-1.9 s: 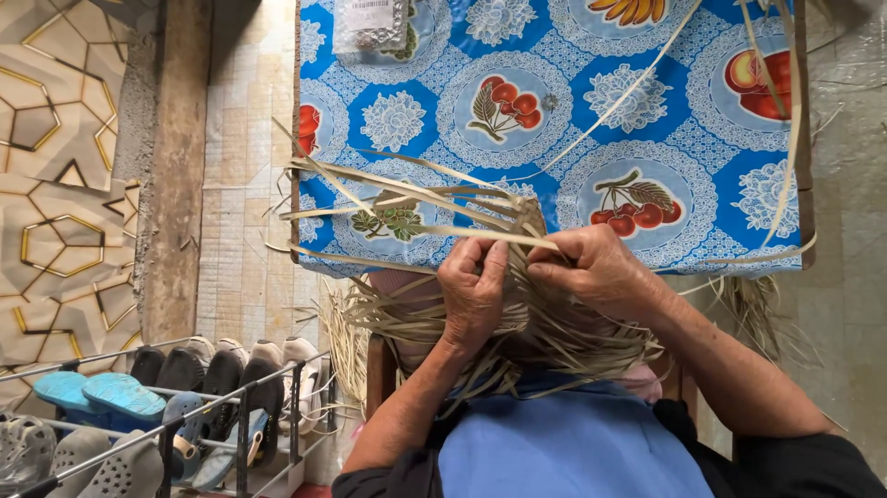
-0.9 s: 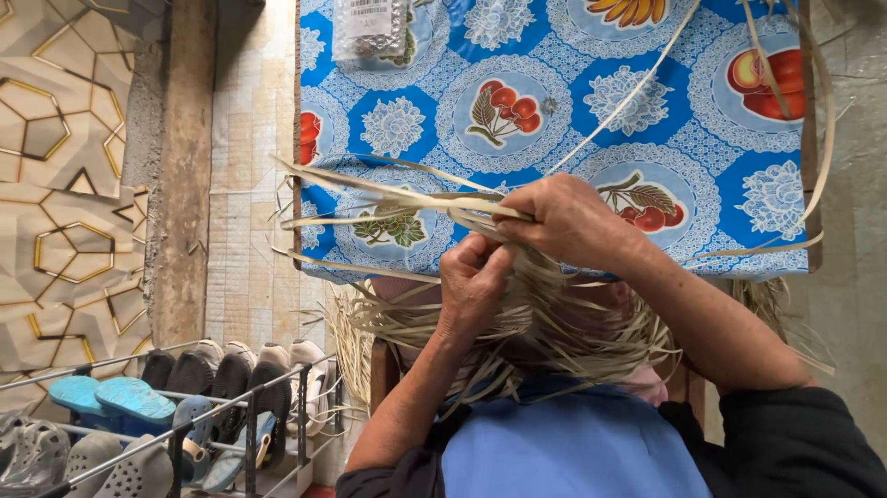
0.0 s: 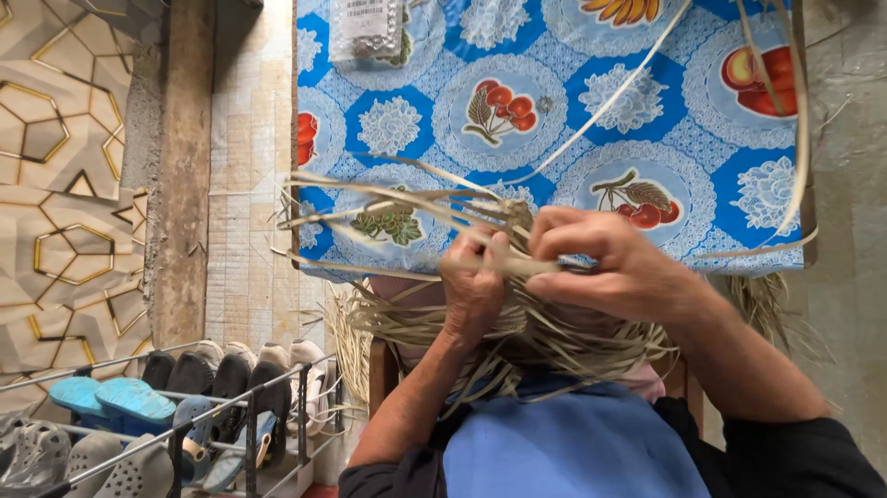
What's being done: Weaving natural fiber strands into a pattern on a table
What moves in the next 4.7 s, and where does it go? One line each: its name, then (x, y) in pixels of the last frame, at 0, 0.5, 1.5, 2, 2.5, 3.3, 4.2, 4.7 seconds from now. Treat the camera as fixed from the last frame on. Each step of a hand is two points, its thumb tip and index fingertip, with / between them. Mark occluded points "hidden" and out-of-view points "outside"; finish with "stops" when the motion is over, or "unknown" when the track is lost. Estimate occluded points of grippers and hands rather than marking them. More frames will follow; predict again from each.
left hand: (500, 235)/(505, 243) (503, 241)/(507, 244) (514, 240)/(517, 256) (519, 235)/(513, 241) (509, 233)/(509, 245) (489, 228)/(489, 240) (487, 232)/(492, 244) (494, 224)/(499, 234)
right hand: (525, 277)/(537, 284) (537, 249)/(549, 259) (536, 256)/(552, 261) (528, 243)/(533, 259) (540, 213)/(529, 214) (498, 227)/(510, 189) (480, 230)/(500, 234) (527, 270)/(539, 265)

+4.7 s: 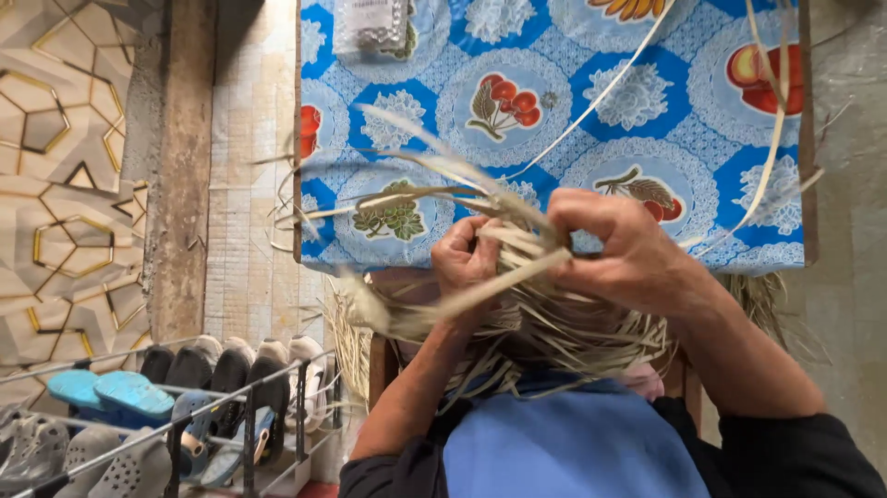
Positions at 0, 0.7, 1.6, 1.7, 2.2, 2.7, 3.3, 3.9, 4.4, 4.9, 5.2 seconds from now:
partly woven bundle of palm fiber strands: (524, 263) (529, 266) (523, 255) (523, 254) (523, 255) (523, 253) (470, 251) (424, 234) (471, 222) (508, 270) (533, 295)
left hand: (496, 220)/(501, 231) (508, 227)/(505, 228) (504, 218)/(503, 229) (498, 214)/(499, 231) (495, 223)/(500, 223) (494, 222)/(499, 233) (438, 215)/(443, 214) (370, 159)/(379, 181) (434, 142)/(432, 163) (519, 229)/(522, 228) (526, 237)/(523, 229)
right hand: (530, 266)/(541, 261) (530, 245)/(538, 262) (509, 214)/(519, 194) (509, 214)/(517, 196) (487, 220)/(484, 212) (494, 215)/(488, 202) (496, 225)/(494, 217) (488, 315)/(491, 318) (556, 286)/(551, 265) (496, 289)/(514, 213) (662, 325)/(662, 222)

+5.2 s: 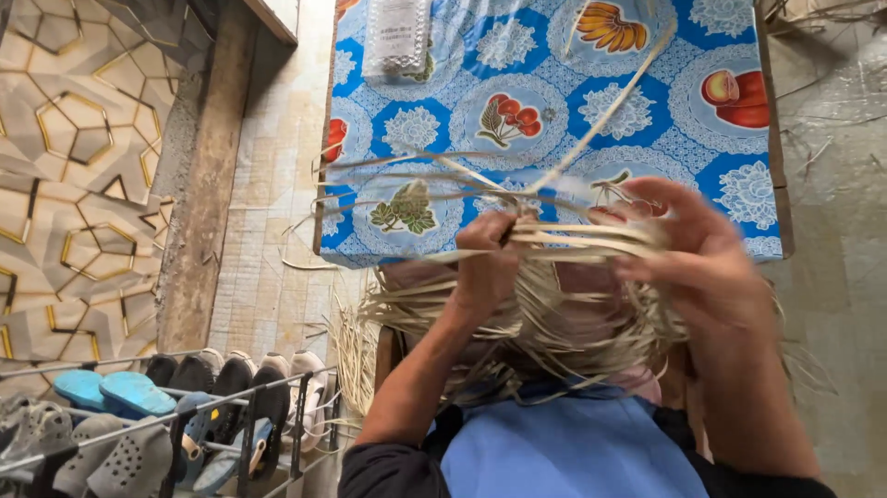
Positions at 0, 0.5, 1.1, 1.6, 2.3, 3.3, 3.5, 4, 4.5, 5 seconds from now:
partly woven bundle of palm fiber strands: (531, 270) (527, 283) (514, 282) (521, 263) (522, 265) (518, 252) (521, 254) (523, 254) (525, 255) (533, 259)
left hand: (524, 227)/(521, 220) (511, 236)/(498, 249) (424, 206)/(425, 199) (398, 217)/(385, 221) (498, 229)/(500, 249) (497, 219)/(495, 210) (500, 217)/(493, 214) (477, 198)/(469, 190) (497, 210)/(506, 210) (519, 235)/(497, 251)
right hand: (641, 271)/(636, 188) (718, 399)/(661, 394) (521, 270)/(529, 270) (517, 248)/(526, 249) (519, 251)/(518, 241) (521, 237)/(517, 215) (523, 237)/(521, 217) (510, 223)/(516, 221) (509, 228)/(516, 223) (508, 215)/(516, 212)

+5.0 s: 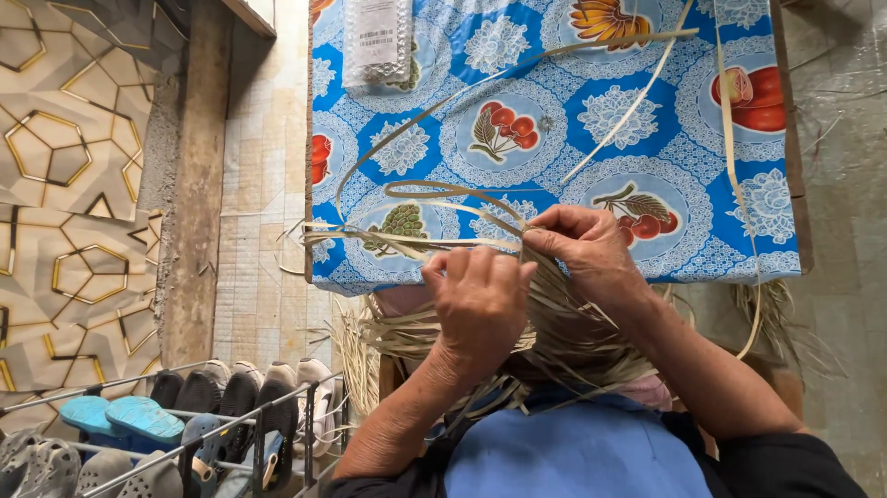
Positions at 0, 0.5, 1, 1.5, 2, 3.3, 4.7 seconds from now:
partly woven bundle of palm fiber strands: (547, 285) (541, 279) (540, 276) (544, 286) (564, 277) (548, 290) (531, 281)
left hand: (532, 261)/(508, 278) (509, 269)/(511, 274) (512, 274)/(511, 278) (522, 271)/(520, 271) (419, 323)/(419, 331) (529, 271)/(524, 274) (516, 250)/(522, 262)
right hand: (519, 234)/(528, 230) (528, 238)/(533, 229) (529, 256)/(529, 226) (526, 257)/(534, 257) (545, 241)/(558, 234) (530, 267)/(544, 269) (534, 275)/(527, 265)

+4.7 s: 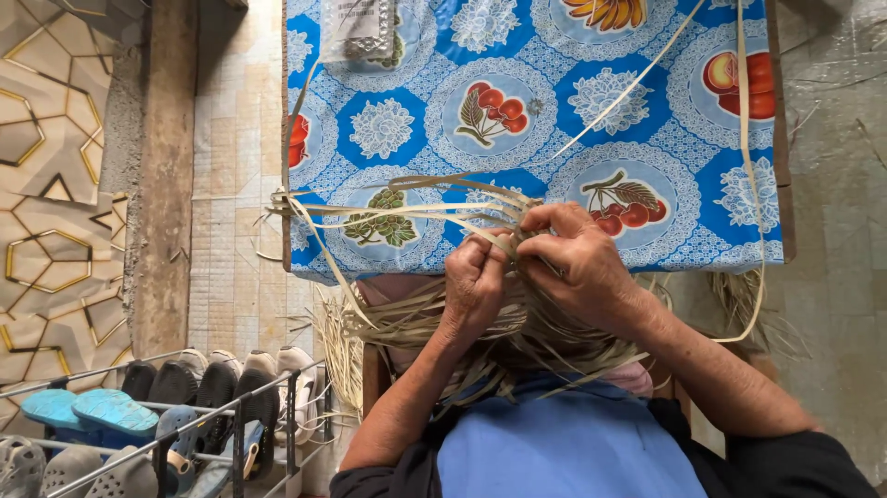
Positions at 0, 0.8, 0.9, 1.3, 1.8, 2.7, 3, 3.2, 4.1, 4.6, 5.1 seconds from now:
left hand: (504, 238)/(511, 250) (504, 226)/(511, 232) (506, 226)/(513, 235) (501, 230)/(505, 227) (507, 228)/(503, 232) (498, 225)/(503, 227) (506, 218)/(507, 217) (500, 217)/(504, 223) (496, 224)/(496, 241) (510, 230)/(501, 246) (505, 224)/(510, 221)
right hand: (523, 264)/(517, 254) (539, 258)/(546, 260) (537, 254)/(548, 256) (532, 252)/(531, 251) (527, 236)/(500, 235) (502, 220)/(502, 221) (510, 260)/(513, 251) (545, 257)/(541, 249) (534, 259)/(536, 264) (515, 245)/(488, 244) (494, 213)/(502, 214)

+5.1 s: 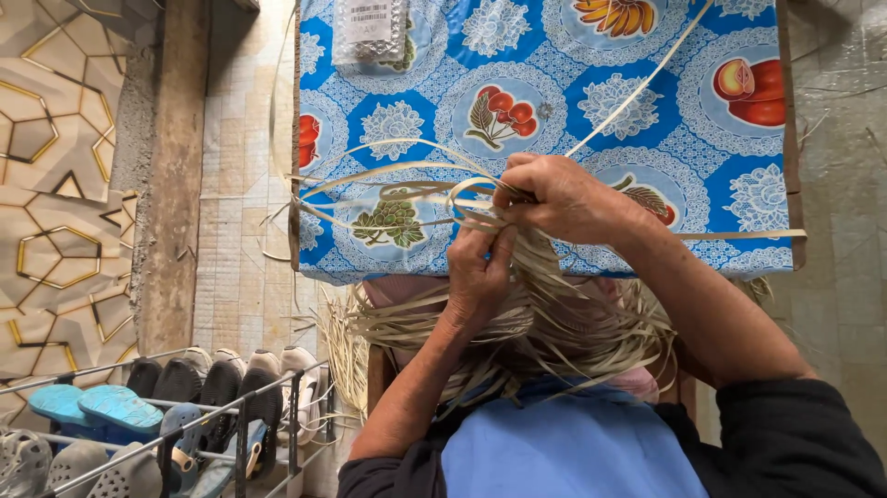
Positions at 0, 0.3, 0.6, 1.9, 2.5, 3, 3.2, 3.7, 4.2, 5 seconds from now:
partly woven bundle of palm fiber strands: (534, 263) (527, 270) (527, 272) (534, 265) (533, 258) (533, 257) (537, 257) (533, 270) (541, 280) (547, 286)
left hand: (511, 228)/(516, 225) (502, 225)/(512, 226) (505, 228)/(510, 236) (517, 227)/(517, 232) (513, 228)/(516, 237) (518, 221)/(516, 228) (521, 220)/(517, 230) (510, 216)/(508, 228) (537, 228)/(538, 232) (527, 237)/(529, 240)
right hand: (501, 217)/(509, 217) (525, 242)/(528, 245) (536, 274)/(552, 271) (523, 215)/(515, 225) (515, 207)/(525, 198) (508, 214)/(509, 210) (498, 208)/(505, 203) (574, 244)/(573, 244) (567, 287)/(562, 260) (547, 271)/(550, 265)

